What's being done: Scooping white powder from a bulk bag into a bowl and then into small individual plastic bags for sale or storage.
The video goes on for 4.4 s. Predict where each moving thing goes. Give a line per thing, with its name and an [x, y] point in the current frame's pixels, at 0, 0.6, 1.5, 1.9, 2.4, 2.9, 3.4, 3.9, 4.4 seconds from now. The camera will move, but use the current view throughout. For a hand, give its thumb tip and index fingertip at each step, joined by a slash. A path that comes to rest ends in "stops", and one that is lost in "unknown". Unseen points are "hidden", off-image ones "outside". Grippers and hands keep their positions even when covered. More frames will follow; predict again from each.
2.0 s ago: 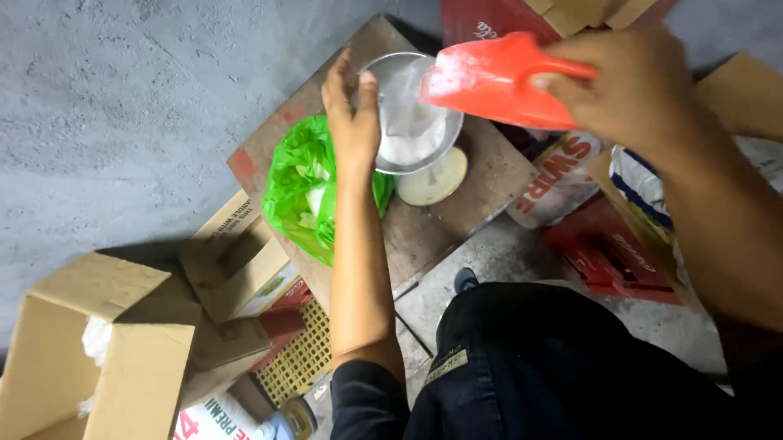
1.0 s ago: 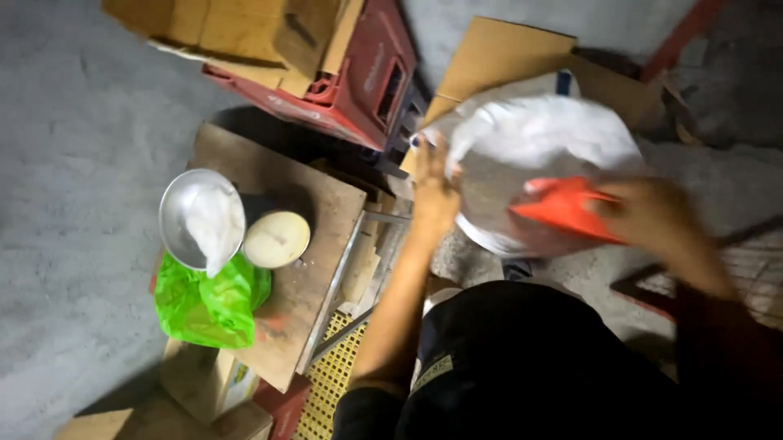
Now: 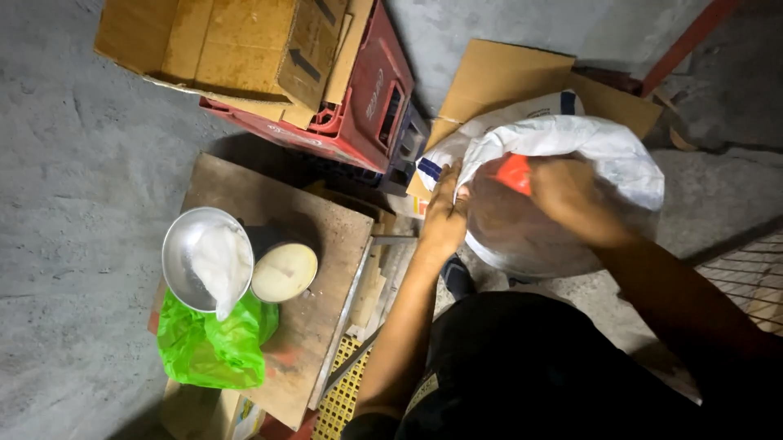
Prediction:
red plastic scoop: [515, 174] [494, 181] [556, 220] [367, 254] [219, 273] [205, 264] [410, 224] [572, 245] [507, 206]
small clear plastic bag of white powder: [220, 263] [220, 263] [220, 263] [220, 263] [206, 278] [205, 271] [219, 249] stops
large white bulk sack: [553, 189] [549, 197] [542, 183] [542, 183] [542, 183] [542, 183] [542, 183] [526, 172] [508, 160]
left hand: [465, 188]/[456, 160] [467, 189]/[458, 163] [455, 214]/[432, 184] [271, 302]/[259, 293] [177, 312]/[154, 296] [179, 310]/[135, 298] [317, 276]/[280, 254] [466, 245]/[442, 215] [428, 257]/[398, 236]
right hand: [533, 180]/[538, 177] [507, 186]/[507, 174] [604, 233]/[602, 213] [400, 246]/[392, 225] [232, 265]/[229, 244] [223, 262]/[214, 244] [439, 227]/[437, 224] [600, 245]/[600, 234] [511, 213]/[503, 189]

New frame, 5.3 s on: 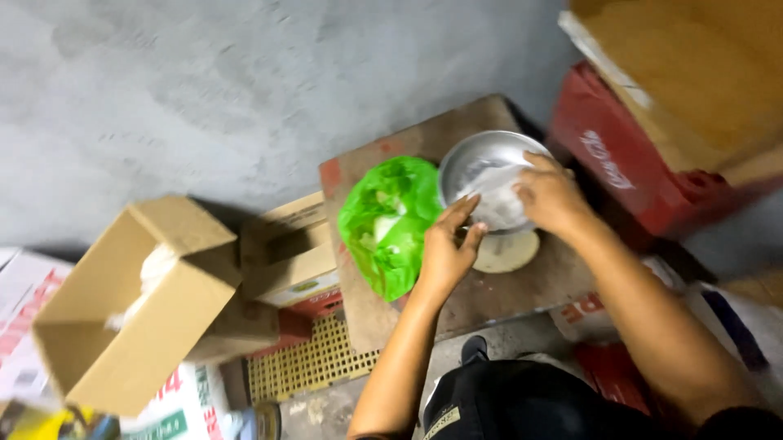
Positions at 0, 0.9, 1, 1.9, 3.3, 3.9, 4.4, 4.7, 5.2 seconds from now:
small clear plastic bag of white powder: [495, 196] [365, 275] [364, 299] [373, 310] [364, 297] [365, 277] [380, 259] [378, 264] [395, 281]
left hand: [483, 227]/[478, 197] [329, 317]/[326, 291] [332, 334]/[329, 313] [353, 323]/[329, 311] [378, 287]/[361, 283] [376, 273]/[382, 277] [365, 275]/[373, 277] [354, 280]/[356, 281] [351, 291]/[355, 295]
right hand: [523, 188]/[517, 180] [377, 258]/[366, 244] [375, 281]/[364, 269] [371, 299]/[360, 293] [359, 293]/[358, 295] [370, 280]/[329, 274] [366, 262]/[360, 266] [379, 274]/[374, 266] [373, 282]/[369, 279]

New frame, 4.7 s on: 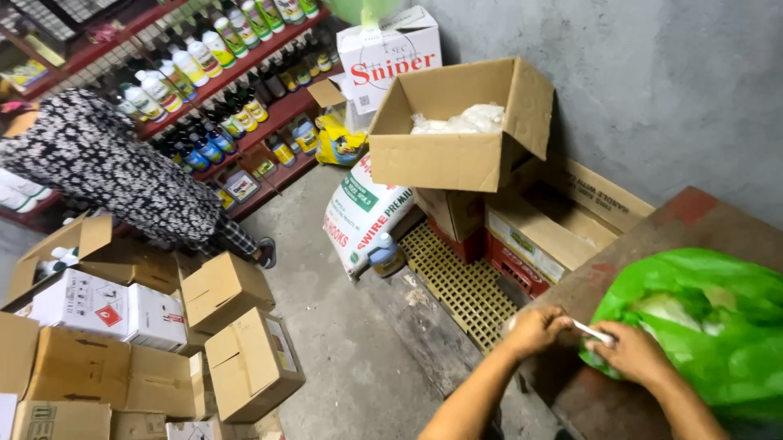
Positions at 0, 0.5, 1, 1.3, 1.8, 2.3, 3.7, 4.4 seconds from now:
small clear plastic bag of white powder: [592, 336] [588, 367] [570, 344] [651, 354] [557, 343] [548, 338] [557, 342] [531, 368]
left hand: [567, 321]/[564, 322] [557, 325]/[552, 329] [563, 321]/[562, 313] [606, 328]/[613, 328] [554, 335]/[557, 336] [550, 340]/[553, 339] [553, 350]/[551, 340] [514, 363]/[510, 358]
right hand: [583, 343]/[586, 331] [572, 340]/[571, 333] [591, 350]/[568, 341] [576, 343]/[563, 343] [579, 342]/[571, 344] [554, 363]/[561, 349] [564, 342]/[570, 340] [546, 354]/[548, 353]

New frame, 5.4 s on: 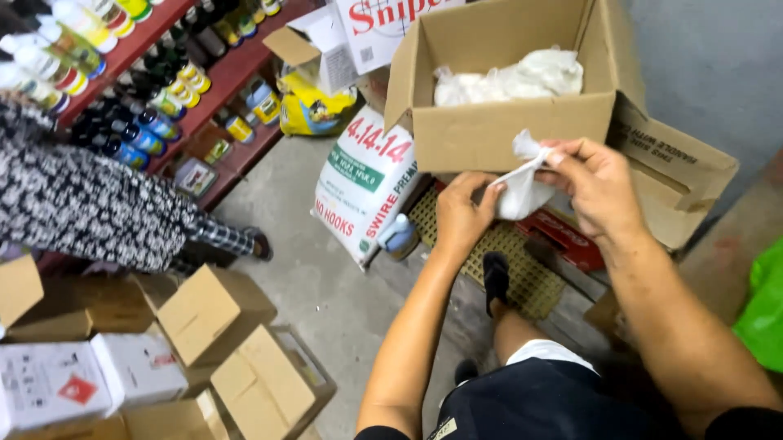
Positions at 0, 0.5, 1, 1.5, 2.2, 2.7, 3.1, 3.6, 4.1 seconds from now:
small clear plastic bag of white powder: [524, 183] [514, 76] [514, 88] hidden hidden hidden hidden hidden hidden
green plastic bag: [763, 306] [763, 306] [763, 306] [763, 306] [763, 306] outside [765, 297] [766, 321] [769, 309]
left hand: [498, 185]/[495, 182] [501, 84]/[496, 83] [494, 91]/[496, 79] [565, 202]/[571, 186] outside outside [736, 390]/[767, 360] [733, 334]/[747, 329] [702, 278]/[702, 267]
right hand: [554, 157]/[550, 155] [539, 62]/[536, 61] [546, 82]/[548, 74] [607, 202]/[615, 190] outside outside outside outside [759, 341]/[775, 316]

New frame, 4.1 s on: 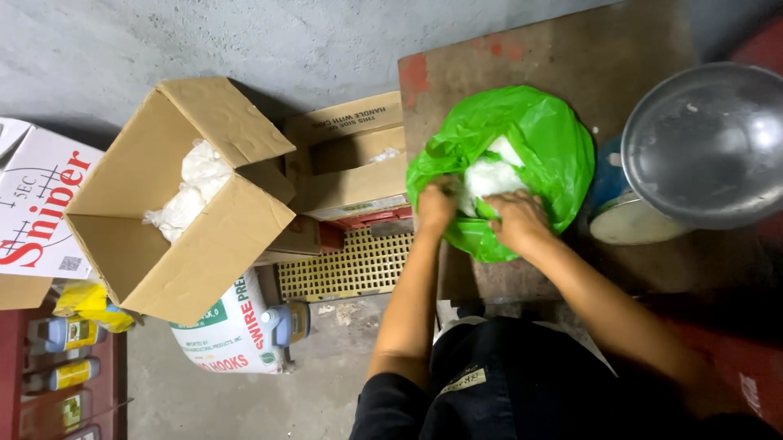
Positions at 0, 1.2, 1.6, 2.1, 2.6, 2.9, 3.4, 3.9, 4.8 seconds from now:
small clear plastic bag: [492, 181] [523, 208] [618, 286] [642, 348] [667, 361] [650, 353] [610, 333] [641, 341] outside
left hand: [449, 191]/[445, 180] [467, 191]/[469, 194] [519, 237]/[519, 242] [666, 340]/[667, 338] [621, 338]/[623, 337] [625, 332]/[638, 333] [595, 323]/[590, 318] [620, 344]/[620, 328] [734, 213]/[782, 181]
right hand: [492, 224]/[486, 197] [582, 218]/[584, 214] [724, 295]/[720, 292] [674, 384]/[686, 359] [758, 386]/[745, 368] [704, 379]/[696, 365] [668, 353]/[658, 343] [703, 358]/[682, 341] outside

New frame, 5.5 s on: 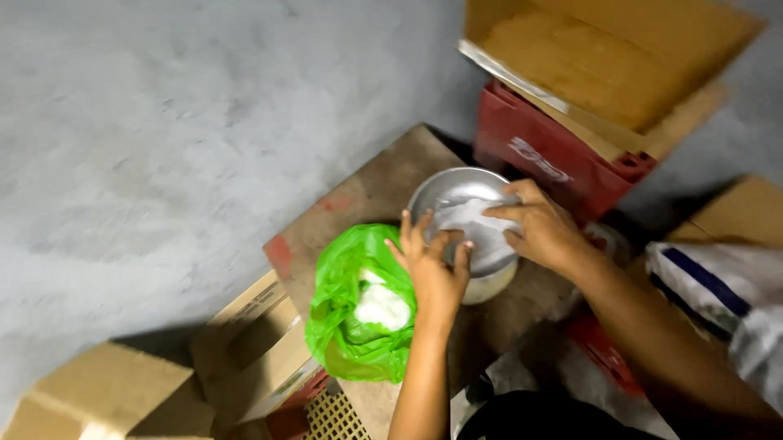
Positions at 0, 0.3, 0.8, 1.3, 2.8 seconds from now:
large white bulk sack: [728, 306] [728, 306] [768, 383] outside outside
left hand: [470, 252]/[463, 235] [587, 265]/[575, 224] outside outside outside
right hand: [509, 235]/[488, 213] [578, 281]/[591, 261] outside outside [764, 341]/[767, 337]

